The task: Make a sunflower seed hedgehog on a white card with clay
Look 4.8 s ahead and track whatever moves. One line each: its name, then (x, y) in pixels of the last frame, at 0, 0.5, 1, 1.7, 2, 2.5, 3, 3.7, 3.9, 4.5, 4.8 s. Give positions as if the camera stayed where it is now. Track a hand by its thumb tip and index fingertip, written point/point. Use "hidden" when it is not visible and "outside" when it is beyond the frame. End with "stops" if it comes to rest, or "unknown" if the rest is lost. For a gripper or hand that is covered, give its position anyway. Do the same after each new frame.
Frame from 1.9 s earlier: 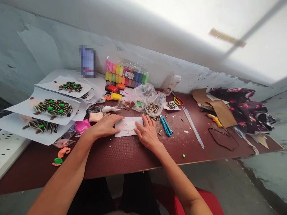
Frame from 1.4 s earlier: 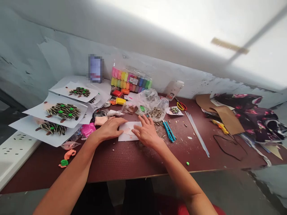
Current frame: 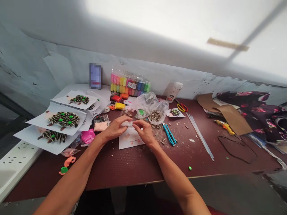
white clay packet: (129, 124) (127, 125) (121, 121) (121, 124) (121, 123) (121, 125) stops
left hand: (126, 127)/(133, 120) (130, 125)/(131, 127) (124, 121)/(125, 122) (119, 124)/(123, 122) (120, 124)/(124, 120) (121, 126)/(125, 121) stops
right hand: (133, 125)/(131, 124) (131, 126)/(130, 127) (136, 126)/(134, 127) (133, 130)/(133, 132) (134, 131)/(133, 131) (140, 133)/(134, 128) (139, 136)/(134, 133) (139, 135)/(133, 131) (137, 137)/(133, 134) (137, 137)/(131, 133) (136, 138)/(130, 134)

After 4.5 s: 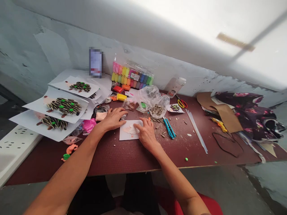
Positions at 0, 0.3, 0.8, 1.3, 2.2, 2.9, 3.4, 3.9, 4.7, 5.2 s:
white clay packet: (123, 117) (123, 117) (123, 117) (123, 116) (113, 115) stops
left hand: (124, 120)/(128, 114) (124, 120)/(128, 114) (124, 120)/(128, 114) (123, 117)/(128, 112) (127, 122)/(137, 119) stops
right hand: (138, 129)/(132, 125) (138, 130)/(132, 126) (142, 130)/(136, 125) (141, 129)/(135, 124) (140, 130)/(134, 126) (138, 132)/(131, 127) (140, 131)/(135, 127) (142, 134)/(136, 128) (140, 133)/(134, 127) (136, 132)/(130, 126)

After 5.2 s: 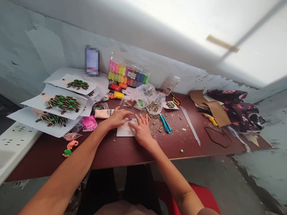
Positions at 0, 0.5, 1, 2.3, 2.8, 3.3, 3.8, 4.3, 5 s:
white card with hedgehog drawing: (128, 128) (128, 128) (128, 128) (128, 128) (128, 128) (132, 119) stops
left hand: (124, 119)/(133, 114) (125, 119)/(134, 115) (125, 117)/(129, 117) (118, 112)/(123, 106) (116, 111)/(122, 105) (121, 112)/(126, 111) (121, 114)/(125, 114) (120, 112)/(126, 110) (116, 107)/(120, 102)
right hand: (135, 128)/(128, 123) (147, 131)/(139, 122) (149, 128)/(142, 121) (144, 110)/(140, 110) (143, 117)/(137, 115) (142, 126)/(136, 122) (140, 127)/(134, 124) (143, 115)/(135, 110) (139, 114)/(132, 111)

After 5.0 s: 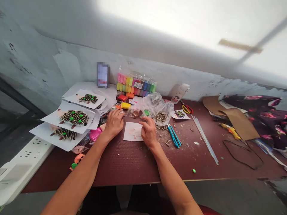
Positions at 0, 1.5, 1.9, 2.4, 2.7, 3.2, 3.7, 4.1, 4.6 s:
brown clay in clear wrapper: (135, 113) (138, 121) (137, 123) stops
left hand: (121, 119)/(126, 113) (140, 126)/(142, 124) (139, 128)/(139, 129) (139, 131)/(139, 131) (137, 126)/(135, 126) (137, 122)/(135, 126) (139, 124)/(138, 127) (138, 125)/(135, 128) (138, 123)/(134, 128)
right hand: (145, 126)/(137, 123) (141, 123)/(140, 120) (140, 124)/(138, 123) (138, 126)/(137, 125) (140, 124)/(140, 127) (138, 127)/(135, 122) stops

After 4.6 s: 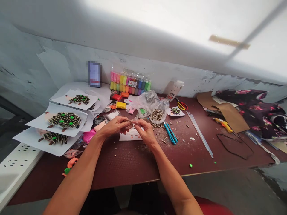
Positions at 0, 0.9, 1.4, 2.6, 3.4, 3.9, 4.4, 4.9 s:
brown clay in clear wrapper: (132, 122) (132, 122) (131, 122) (131, 123) (130, 122) (124, 118) stops
left hand: (133, 122)/(130, 127) (133, 120)/(130, 121) (132, 124)/(130, 122) (134, 124)/(132, 123) (135, 124)/(130, 122) (128, 118)/(127, 116) stops
right hand: (134, 125)/(131, 123) (132, 126)/(129, 124) (132, 127)/(129, 124) (132, 126)/(130, 125) (133, 125)/(132, 126) (135, 124)/(136, 123) (140, 126)/(139, 124) (142, 133)/(140, 133)

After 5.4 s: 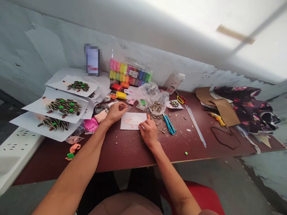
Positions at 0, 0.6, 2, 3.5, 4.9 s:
right hand: (139, 125)/(138, 126) (140, 127)/(138, 126) (140, 131)/(138, 127) stops

